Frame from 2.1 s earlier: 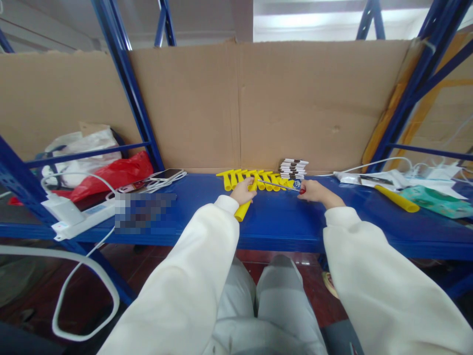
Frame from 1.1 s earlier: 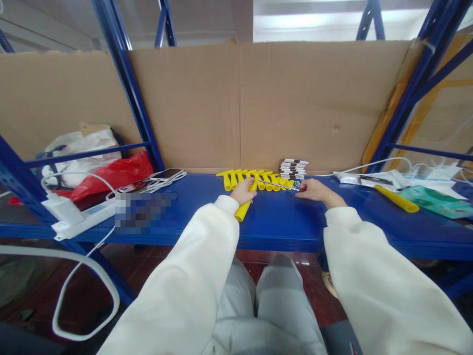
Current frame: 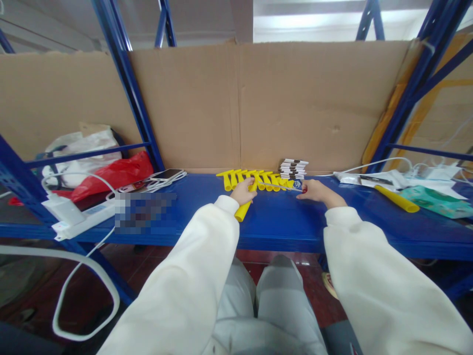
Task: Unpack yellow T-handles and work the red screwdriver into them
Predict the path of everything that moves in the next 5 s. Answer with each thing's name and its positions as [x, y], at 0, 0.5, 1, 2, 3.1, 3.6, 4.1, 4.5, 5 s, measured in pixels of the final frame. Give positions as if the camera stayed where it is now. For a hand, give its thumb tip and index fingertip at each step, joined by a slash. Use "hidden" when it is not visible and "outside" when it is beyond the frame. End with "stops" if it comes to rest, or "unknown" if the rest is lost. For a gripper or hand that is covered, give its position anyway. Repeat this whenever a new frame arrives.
yellow T-handle scraper: [246, 201] [247, 201] [247, 201] [248, 201] [249, 200] [248, 200] [248, 200] [246, 192] [243, 190]
right hand: [298, 196]/[301, 194] [298, 199]/[301, 197] [289, 199]/[289, 197] [257, 195]/[255, 196] [257, 194]/[257, 197] [258, 193]/[255, 194] [258, 192]/[253, 194] [253, 191]/[252, 192] [258, 191]/[254, 192]

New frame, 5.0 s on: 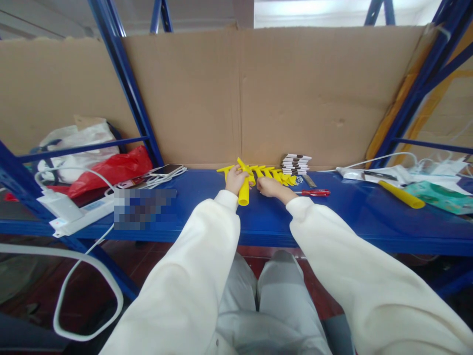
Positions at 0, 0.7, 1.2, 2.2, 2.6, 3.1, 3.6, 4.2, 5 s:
yellow T-handle scraper: [244, 185] [244, 185] [245, 186] [292, 180] [291, 179] [251, 171] [249, 182] stops
left hand: [249, 175]/[245, 164] [249, 176]/[246, 166] [251, 176]/[248, 166] [296, 173]/[300, 169] [296, 171]/[298, 168] [257, 159]/[252, 145] [253, 172]/[253, 152] [252, 176]/[255, 156] [253, 176]/[255, 156]
right hand: [259, 187]/[255, 188] [306, 180]/[302, 180] [304, 179]/[302, 179] [317, 168]/[311, 166] [322, 167]/[315, 164] [291, 182]/[286, 183] unknown

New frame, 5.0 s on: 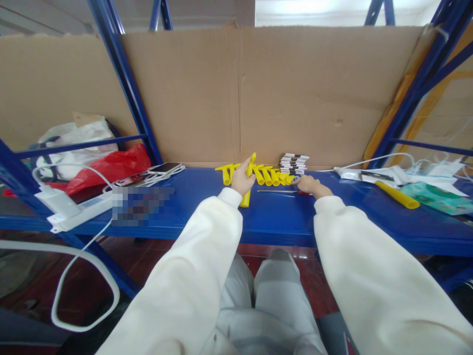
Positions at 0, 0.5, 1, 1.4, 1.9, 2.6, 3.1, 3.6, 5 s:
yellow T-handle scraper: [248, 182] [248, 182] [247, 182] [247, 182] [252, 180] [263, 181] [263, 181] [264, 181] [267, 182]
thin metal scraper blade: hidden hidden hidden hidden hidden [280, 177] [310, 160] hidden hidden
left hand: [251, 175]/[253, 155] [251, 175]/[254, 154] [252, 175]/[255, 154] [251, 174]/[256, 153] [254, 180]/[266, 167] [259, 187]/[273, 182] stops
right hand: [294, 186]/[290, 184] [296, 182]/[287, 180] [293, 184]/[285, 181] [295, 184]/[285, 181] [294, 182]/[285, 180] [279, 179]/[279, 182] [307, 168]/[305, 169] unknown

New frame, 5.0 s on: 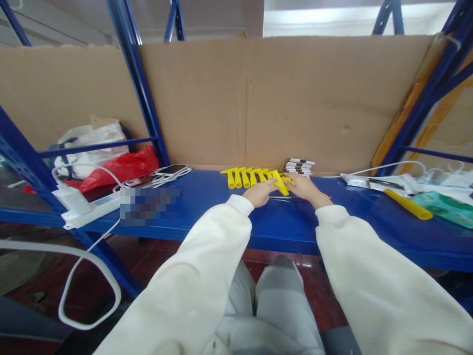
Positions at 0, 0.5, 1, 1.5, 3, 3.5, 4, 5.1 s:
yellow scraper clamp plate: [282, 183] [281, 184] [280, 182] [284, 178] [293, 179] [290, 182] [285, 184] [290, 178]
left hand: [265, 193]/[280, 189] [265, 193]/[280, 188] [265, 193]/[280, 187] [265, 192]/[279, 188] [266, 192]/[281, 187] [265, 192]/[279, 187] [267, 192]/[279, 181] [276, 190]/[283, 177]
right hand: [285, 180]/[281, 176] [279, 181]/[276, 183] [280, 182]/[281, 183] [280, 176]/[285, 175] [292, 178]/[293, 176] [289, 176]/[289, 177] [273, 177]/[278, 180] [281, 168]/[286, 171]

